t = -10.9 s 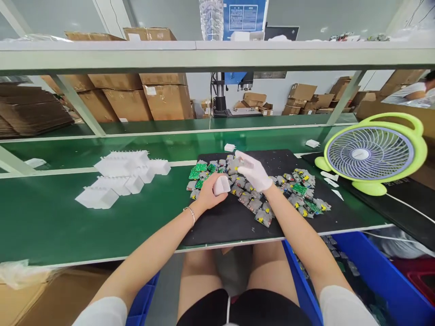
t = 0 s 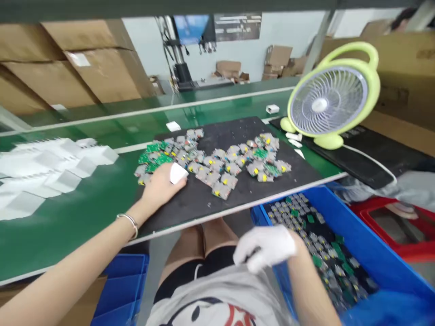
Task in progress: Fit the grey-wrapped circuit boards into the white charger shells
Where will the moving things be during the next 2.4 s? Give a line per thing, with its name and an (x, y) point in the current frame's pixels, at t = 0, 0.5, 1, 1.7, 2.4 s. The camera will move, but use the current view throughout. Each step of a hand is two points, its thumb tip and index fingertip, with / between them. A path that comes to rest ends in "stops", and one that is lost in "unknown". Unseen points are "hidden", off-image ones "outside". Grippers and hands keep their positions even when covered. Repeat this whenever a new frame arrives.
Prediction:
white charger shell: (178, 173) (175, 175) (150, 146) (148, 162) (154, 167)
left hand: (185, 175)/(176, 167) (179, 180)/(176, 166) (155, 153)/(151, 135) (151, 169)/(145, 148) (154, 173)/(154, 151)

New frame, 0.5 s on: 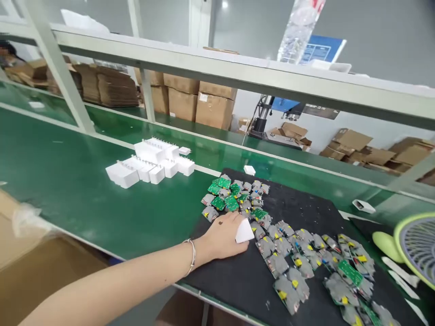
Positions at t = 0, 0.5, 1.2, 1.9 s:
white charger shell: (244, 232) (241, 194) (234, 209) (237, 217)
left hand: (246, 242)/(248, 223) (241, 203)/(247, 186) (230, 214)/(240, 196) (230, 221)/(245, 203)

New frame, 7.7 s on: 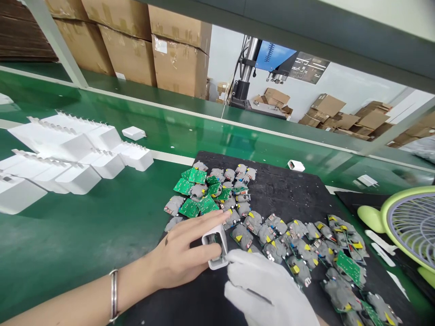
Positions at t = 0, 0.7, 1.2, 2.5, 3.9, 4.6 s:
white charger shell: (215, 247) (225, 253) (228, 265) (230, 279) (234, 266) (233, 275)
grey-wrapped circuit board: (216, 246) (225, 253) (238, 280) (227, 295) (234, 255) (234, 258)
left hand: (211, 245)/(216, 254) (227, 263)/(231, 237) (231, 281)/(234, 226) outside/(245, 249) (243, 274)/(243, 273) (244, 278)/(239, 296)
right hand: (232, 283)/(222, 269) (246, 274)/(242, 227) (229, 293)/(223, 242) (234, 268)/(227, 249) (245, 244)/(217, 283) (238, 259)/(228, 267)

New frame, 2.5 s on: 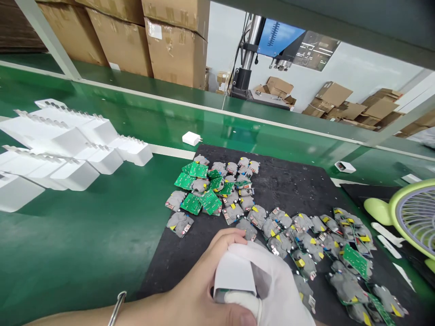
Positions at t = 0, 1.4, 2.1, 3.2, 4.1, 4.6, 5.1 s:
white charger shell: (235, 276) (238, 262) (238, 271) (229, 287) (233, 255) (226, 244) (234, 252)
grey-wrapped circuit board: (232, 293) (239, 251) (238, 254) (243, 279) hidden hidden (241, 252)
left hand: outside/(250, 246) (248, 272)/(248, 268) (250, 276)/(244, 292) (236, 310)/(232, 290) (210, 241)/(240, 240) (208, 240)/(241, 249) (235, 268)/(238, 229)
right hand: (238, 265)/(231, 245) (250, 240)/(222, 279) (243, 255)/(232, 263) (255, 286)/(239, 278) (258, 255)/(235, 234) (237, 263)/(219, 255) (250, 247)/(230, 235)

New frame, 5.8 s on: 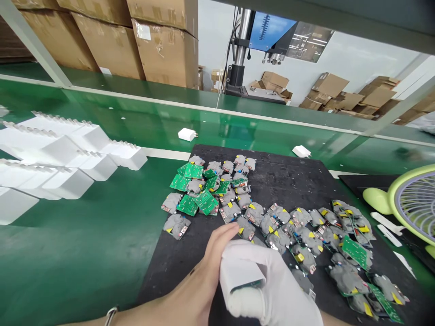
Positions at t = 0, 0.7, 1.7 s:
white charger shell: (240, 274) (237, 284) (237, 289)
grey-wrapped circuit board: (246, 286) (241, 299) hidden
left hand: outside/(233, 230) outside/(242, 235) outside/(238, 244)
right hand: (233, 273)/(222, 253) (216, 281)/(210, 259) (242, 250)/(241, 241)

